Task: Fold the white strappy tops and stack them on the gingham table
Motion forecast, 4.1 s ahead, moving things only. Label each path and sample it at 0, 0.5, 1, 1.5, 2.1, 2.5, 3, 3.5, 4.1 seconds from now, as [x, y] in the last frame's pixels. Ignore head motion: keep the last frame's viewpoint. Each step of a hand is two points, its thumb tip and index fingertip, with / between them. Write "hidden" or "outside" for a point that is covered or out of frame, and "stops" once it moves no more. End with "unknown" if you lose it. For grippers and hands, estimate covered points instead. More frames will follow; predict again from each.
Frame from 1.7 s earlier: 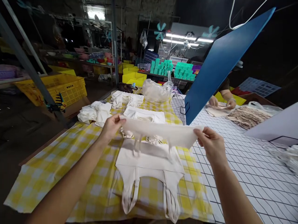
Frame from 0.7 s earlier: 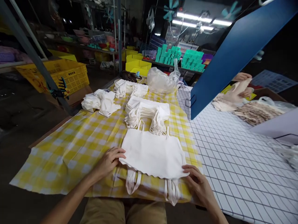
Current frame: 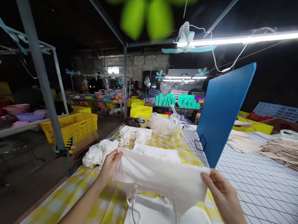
white strappy top: [161, 179] [155, 158] [156, 155] stops
white strappy top: [161, 213] [161, 213] [161, 213] [161, 213] [161, 213] [161, 213] outside outside outside
left hand: [125, 152]/[124, 155] [137, 142]/[136, 145] [136, 142]/[136, 145] [139, 144]/[135, 144] outside outside outside outside outside
right hand: [202, 172]/[201, 177] [178, 149]/[177, 152] [176, 149]/[176, 151] [177, 151]/[178, 152] outside outside outside outside outside

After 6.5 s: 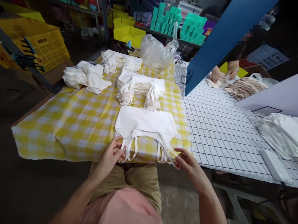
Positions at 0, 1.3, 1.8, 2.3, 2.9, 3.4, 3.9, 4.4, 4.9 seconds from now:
white strappy top: [146, 124] [146, 123] [154, 96] [145, 129] [145, 132] [150, 102] [146, 103] [148, 131] [145, 137]
left hand: [125, 148]/[124, 138] [123, 109]/[123, 110] [118, 76]/[116, 79] [109, 142]/[116, 144] [106, 145]/[116, 145] [98, 82]/[102, 84] [108, 79]/[110, 81] [110, 127]/[114, 129] [109, 150]/[115, 152]
right hand: [176, 154]/[173, 150] [171, 113]/[172, 119] [193, 89]/[193, 95] [177, 147]/[175, 148] [177, 150]/[175, 151] [191, 105]/[187, 101] [183, 96]/[183, 98] [186, 139]/[181, 136] [179, 155]/[175, 157]

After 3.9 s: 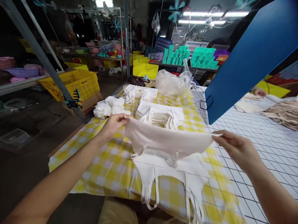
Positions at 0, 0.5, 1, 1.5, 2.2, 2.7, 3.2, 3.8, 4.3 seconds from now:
white strappy top: [168, 141] [172, 176] [168, 182] [175, 164] [167, 105] [160, 112] [161, 110] stops
left hand: [132, 119]/[132, 118] [130, 167]/[134, 171] [126, 196]/[133, 202] [127, 141]/[130, 141] [137, 83]/[136, 87] [141, 101]/[143, 97] [145, 101]/[142, 98] [130, 113]/[131, 108] [153, 177]/[154, 165]
right hand: [213, 137]/[212, 137] [229, 198]/[220, 190] [221, 223]/outside [238, 163]/[228, 159] [204, 91]/[203, 97] [181, 106]/[179, 108] [181, 107]/[182, 109] [198, 135]/[199, 134] [191, 178]/[190, 174]

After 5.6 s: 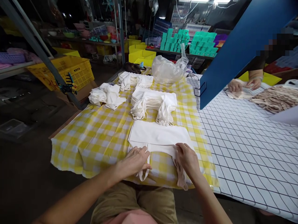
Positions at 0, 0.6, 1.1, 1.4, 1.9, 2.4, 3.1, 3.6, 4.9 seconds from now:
left hand: [150, 167]/[147, 160] [152, 164]/[149, 160] [147, 160]/[148, 159] [144, 147]/[144, 148] [142, 126]/[142, 125] [142, 126]/[142, 125] [143, 129]/[140, 131] [132, 163]/[136, 156] [138, 122]/[137, 123]
right hand: [178, 147]/[174, 147] [177, 148]/[174, 147] [178, 148]/[175, 148] [179, 147]/[175, 147] [178, 137]/[175, 139] [177, 135]/[176, 138] [183, 142]/[182, 140] [196, 177]/[189, 172] [185, 130]/[186, 127]

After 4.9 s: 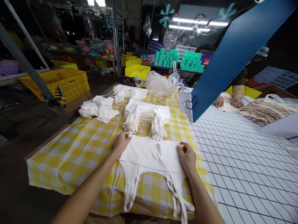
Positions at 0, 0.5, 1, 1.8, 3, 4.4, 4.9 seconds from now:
white strappy top: [153, 156] [153, 156] [154, 155] [154, 152] [152, 175] [155, 122] [162, 107]
left hand: [130, 137]/[129, 139] [129, 135]/[129, 138] [129, 134]/[128, 138] [130, 131]/[129, 135] [113, 195]/[114, 197] [102, 97]/[104, 102] [107, 82]/[109, 86]
right hand: [179, 145]/[180, 142] [179, 146]/[176, 145] [179, 144]/[180, 145] [182, 143]/[187, 148] [194, 212]/[190, 211] unknown

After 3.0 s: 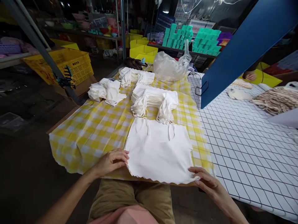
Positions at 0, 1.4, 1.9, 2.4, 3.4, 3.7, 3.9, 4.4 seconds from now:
white strappy top: [159, 151] [169, 102] [176, 88] [161, 92] [157, 95] [156, 93] stops
white strappy top: hidden [150, 127] [150, 127] [150, 127] [150, 127] [150, 127] [161, 135] [159, 136]
left hand: [126, 164]/[127, 166] [115, 74]/[116, 80] [119, 58]/[120, 64] [136, 77]/[138, 75] [139, 83]/[141, 83] [138, 94]/[140, 89] [140, 136]/[141, 133] [144, 153]/[143, 151]

